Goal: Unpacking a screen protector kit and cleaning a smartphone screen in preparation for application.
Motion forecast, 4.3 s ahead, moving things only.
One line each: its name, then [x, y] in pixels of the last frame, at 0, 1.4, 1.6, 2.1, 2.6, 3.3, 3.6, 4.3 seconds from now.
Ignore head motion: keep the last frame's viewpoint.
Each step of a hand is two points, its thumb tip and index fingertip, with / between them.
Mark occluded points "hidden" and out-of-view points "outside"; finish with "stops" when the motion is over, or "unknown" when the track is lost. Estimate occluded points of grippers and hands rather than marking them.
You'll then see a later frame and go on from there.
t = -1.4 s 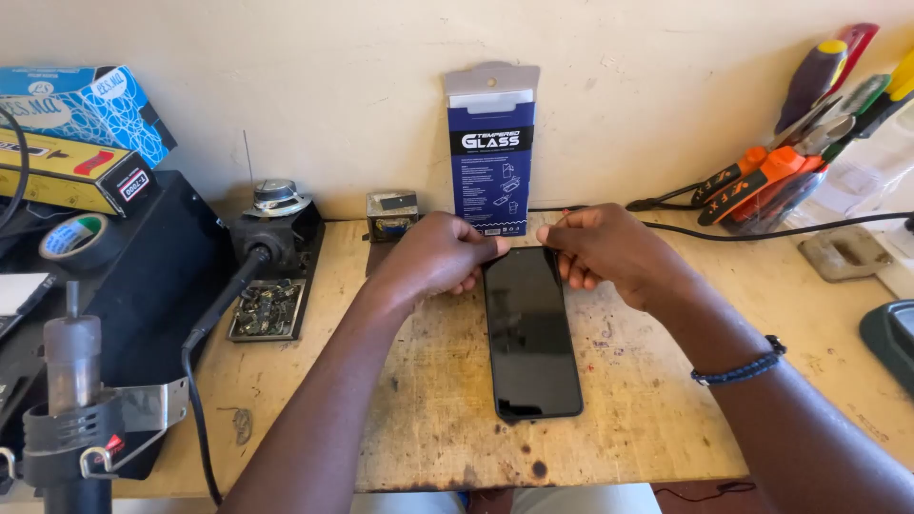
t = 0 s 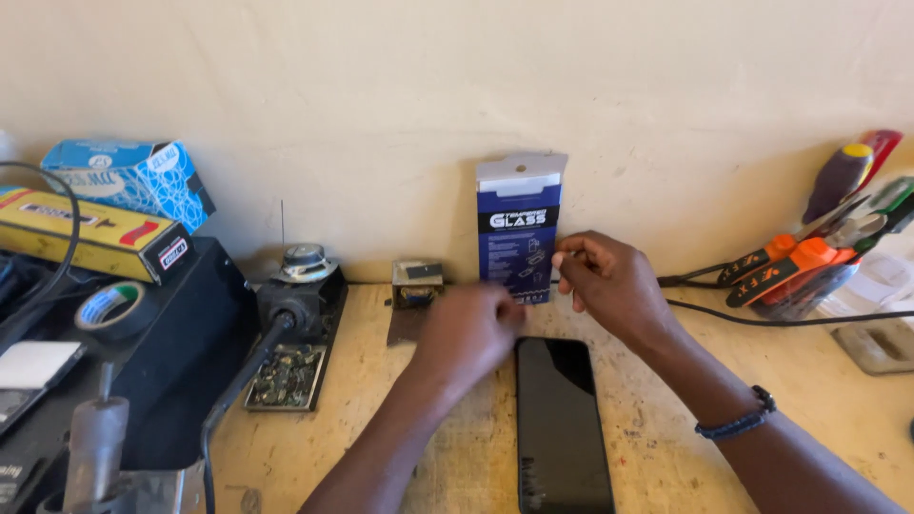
blue tempered glass package: [518, 233] [544, 251] [545, 251] [536, 250] [538, 259] [590, 309] [568, 331] [568, 331]
white protective sleeve: [520, 186] [580, 228] [582, 236] [596, 227] [613, 234] [633, 213] [566, 228] [507, 204]
left hand: [528, 321]/[513, 331] [580, 285]/[542, 203] [565, 289]/[547, 204] [553, 287]/[534, 198] [555, 297]/[536, 206] [601, 356]/[605, 254] [601, 293]/[570, 228] [475, 204]/[493, 241]
right hand: [564, 261]/[554, 254] [600, 234]/[592, 228] [587, 244]/[588, 235] [635, 223]/[627, 215] [660, 214]/[649, 197] [735, 179]/[722, 174] [661, 209]/[650, 201] [589, 244]/[585, 241]

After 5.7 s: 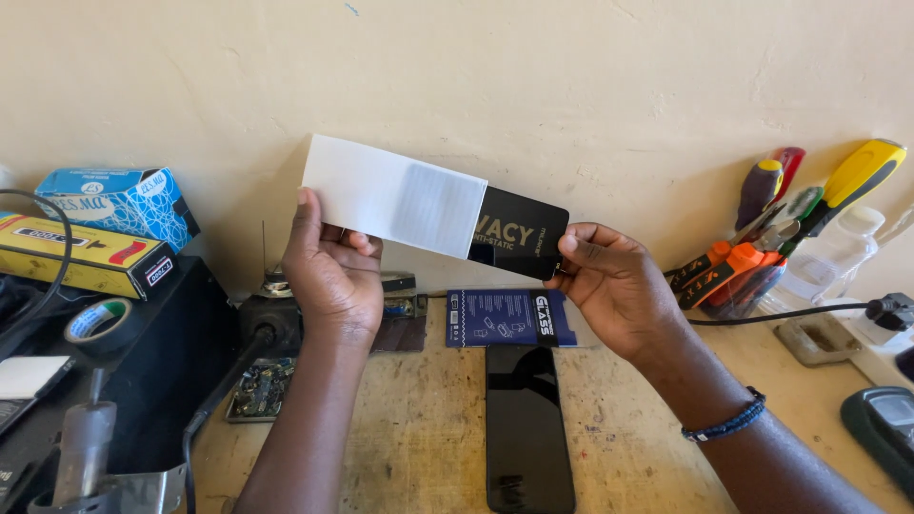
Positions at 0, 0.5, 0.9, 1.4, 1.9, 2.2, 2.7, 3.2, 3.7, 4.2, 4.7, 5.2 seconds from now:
blue tempered glass package: [511, 317] [511, 317] [511, 317] [511, 317] [511, 317] [511, 317] [511, 317] [511, 317] [521, 318] [523, 318] [488, 318] [505, 223]
white protective sleeve: [394, 196] [393, 194] [387, 194] [402, 228] [452, 252] [455, 248] [650, 235] [671, 268] [645, 272] [633, 267] [635, 261] [605, 262]
black privacy screen protector: [493, 224] [493, 222] [492, 224] [486, 254] hidden hidden hidden hidden hidden hidden hidden hidden
left hand: [302, 186]/[325, 203] [304, 181]/[333, 200] [375, 188]/[400, 189] [446, 218]/[443, 213] [509, 246]/[505, 240] [522, 247]/[517, 240] [504, 271]/[510, 261] [516, 320]/[522, 309] [518, 334]/[481, 298] [525, 322]/[498, 296] [578, 334]/[557, 318] [516, 245]/[502, 254]
right hand: [564, 241]/[561, 236] [568, 236]/[566, 232] [570, 235]/[567, 233] [534, 262]/[531, 256] [522, 267]/[517, 267] [527, 257]/[524, 256] [693, 173]/[699, 178] [682, 214]/[682, 212] [656, 221]/[656, 220] [646, 215]/[649, 209] [644, 215]/[651, 206] [611, 215]/[614, 208]

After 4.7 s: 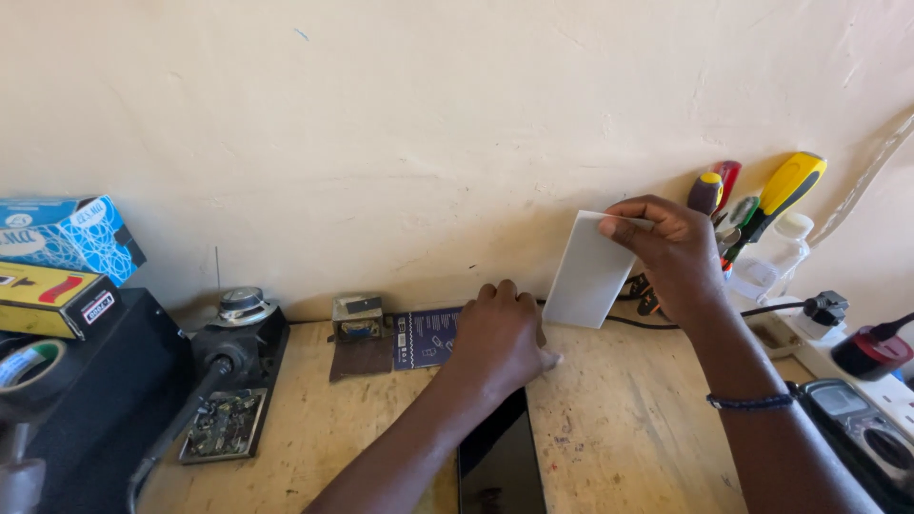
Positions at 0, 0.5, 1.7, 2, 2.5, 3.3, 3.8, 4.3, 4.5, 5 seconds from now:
blue tempered glass package: [446, 337] [448, 250] [411, 289] [384, 256] [346, 317] [357, 359] [373, 341] [429, 268] [399, 288] [279, 293]
white protective sleeve: [591, 270] [564, 272] [544, 259] stops
left hand: [543, 343]/[523, 328] [477, 258]/[464, 268] [376, 227]/[388, 213] [490, 272]/[398, 218] [436, 287]/[458, 243] [472, 380]/[481, 273] [454, 361]/[469, 286] [411, 332]/[423, 223] [454, 336]/[445, 217] [362, 263]/[392, 199]
right hand: [598, 224]/[604, 215] [568, 226]/[570, 219] [464, 304]/[468, 267] [456, 287]/[456, 291] [472, 301]/[473, 264] [497, 321]/[462, 327] [457, 336]/[447, 324] [474, 284]/[450, 285] [464, 289]/[442, 292] [455, 306]/[454, 300]

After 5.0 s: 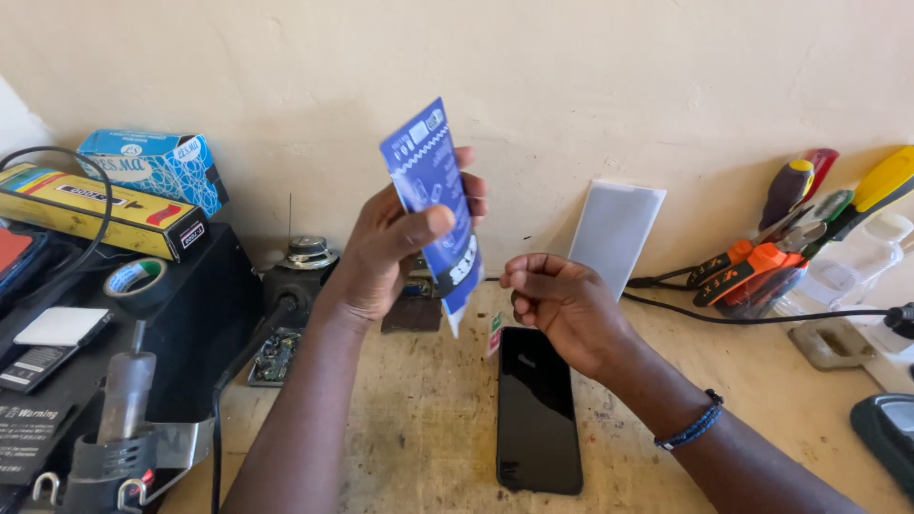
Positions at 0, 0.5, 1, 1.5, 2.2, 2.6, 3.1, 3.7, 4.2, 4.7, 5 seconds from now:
black smartphone: [538, 408] [538, 408] [538, 408] [538, 408] [531, 403] [516, 352] [513, 304] [466, 247] [461, 254] [452, 261] [471, 267]
blue tempered glass package: [436, 211] [411, 313] [410, 345] [355, 376] stops
green and pink wipe packet: [494, 334] [491, 334] [485, 345] [581, 328] [608, 354] [624, 371] stops
left hand: [447, 218]/[471, 161] [436, 355]/[398, 315] [416, 395]/[383, 331] [481, 312]/[475, 307] [512, 318]/[509, 330] [501, 259]/[505, 269] [525, 217]/[519, 240] [464, 197]/[447, 198] [461, 203]/[453, 199] [460, 192]/[417, 203] [481, 209]/[419, 210]
right hand: [513, 277]/[512, 272] [489, 324]/[496, 291] [478, 356]/[494, 316] [577, 330]/[566, 316] [538, 337]/[555, 356] [538, 281]/[529, 273] [543, 250]/[540, 229] [520, 315]/[514, 268] [512, 326]/[506, 276] [509, 317]/[496, 267] [517, 326]/[499, 274]

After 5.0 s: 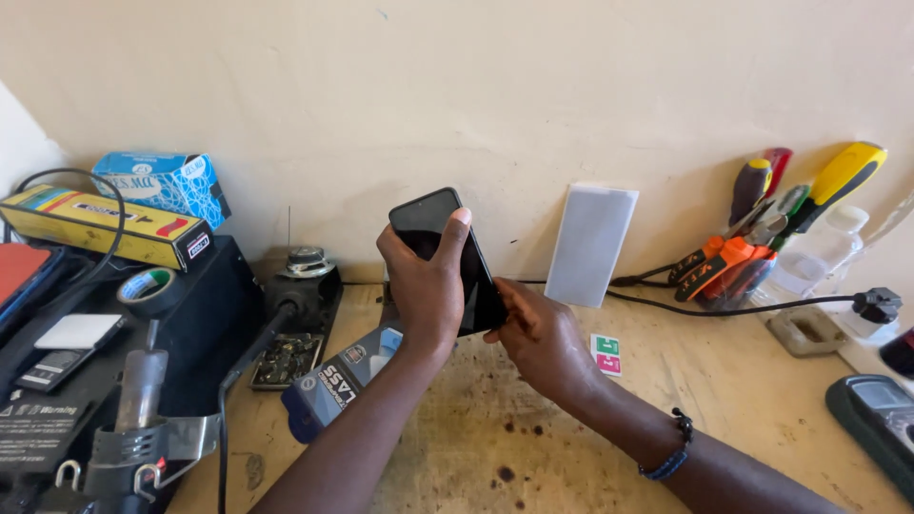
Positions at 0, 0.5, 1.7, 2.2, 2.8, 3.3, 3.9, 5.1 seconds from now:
black smartphone: [457, 261] [467, 269] [500, 282] [515, 279] [521, 287] [516, 293] [501, 284] [537, 345]
dark phone case: hidden hidden hidden hidden hidden hidden [526, 282] [694, 367]
left hand: [466, 211]/[410, 217] [477, 216]/[418, 220] [557, 286]/[471, 201] [515, 315]/[488, 213] [520, 324]/[507, 221] [558, 306]/[498, 219] [538, 242]/[478, 214] [573, 381]/[552, 305]
right hand: [506, 321]/[487, 273] [504, 326]/[494, 298] [552, 275]/[534, 237] [557, 267]/[540, 235] [564, 278]/[537, 253] [570, 273]/[537, 242] [510, 306]/[495, 257] [673, 336]/[644, 328]

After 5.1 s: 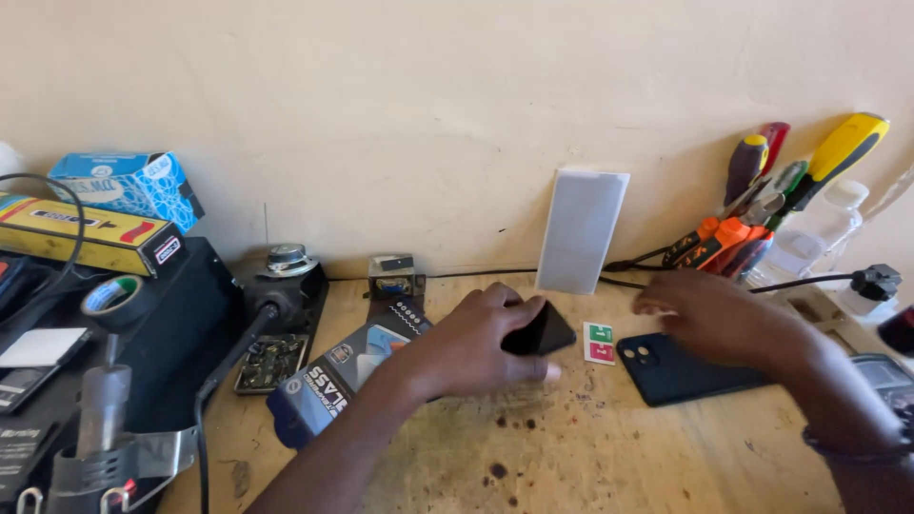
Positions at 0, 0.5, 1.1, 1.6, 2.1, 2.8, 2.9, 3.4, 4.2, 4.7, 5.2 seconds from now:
black smartphone: [526, 337] [531, 356] [518, 364] [524, 354] [492, 361] stops
green and pink wipe packet: [600, 343] [596, 321] [568, 314] [544, 292] [471, 259] [474, 274] [474, 275] [472, 296] [469, 268] [480, 269] [487, 266]
left hand: [562, 374]/[542, 294] [551, 390]/[548, 318] [581, 383]/[549, 320] [555, 374]/[528, 319] [471, 252]/[476, 245] [487, 267]/[493, 264] [491, 271]/[496, 266] [492, 273]/[501, 281] [477, 248]/[480, 247] [484, 256]/[489, 242] [492, 257]/[496, 233]
right hand: [667, 320]/[638, 313] [587, 336]/[582, 318] [566, 312]/[565, 324] [545, 289]/[531, 288] [509, 261]/[495, 259] [501, 284]/[498, 287] [499, 284]/[498, 287] [494, 285]/[502, 291] [513, 281]/[498, 275] [512, 269]/[503, 272] [515, 271]/[511, 268]

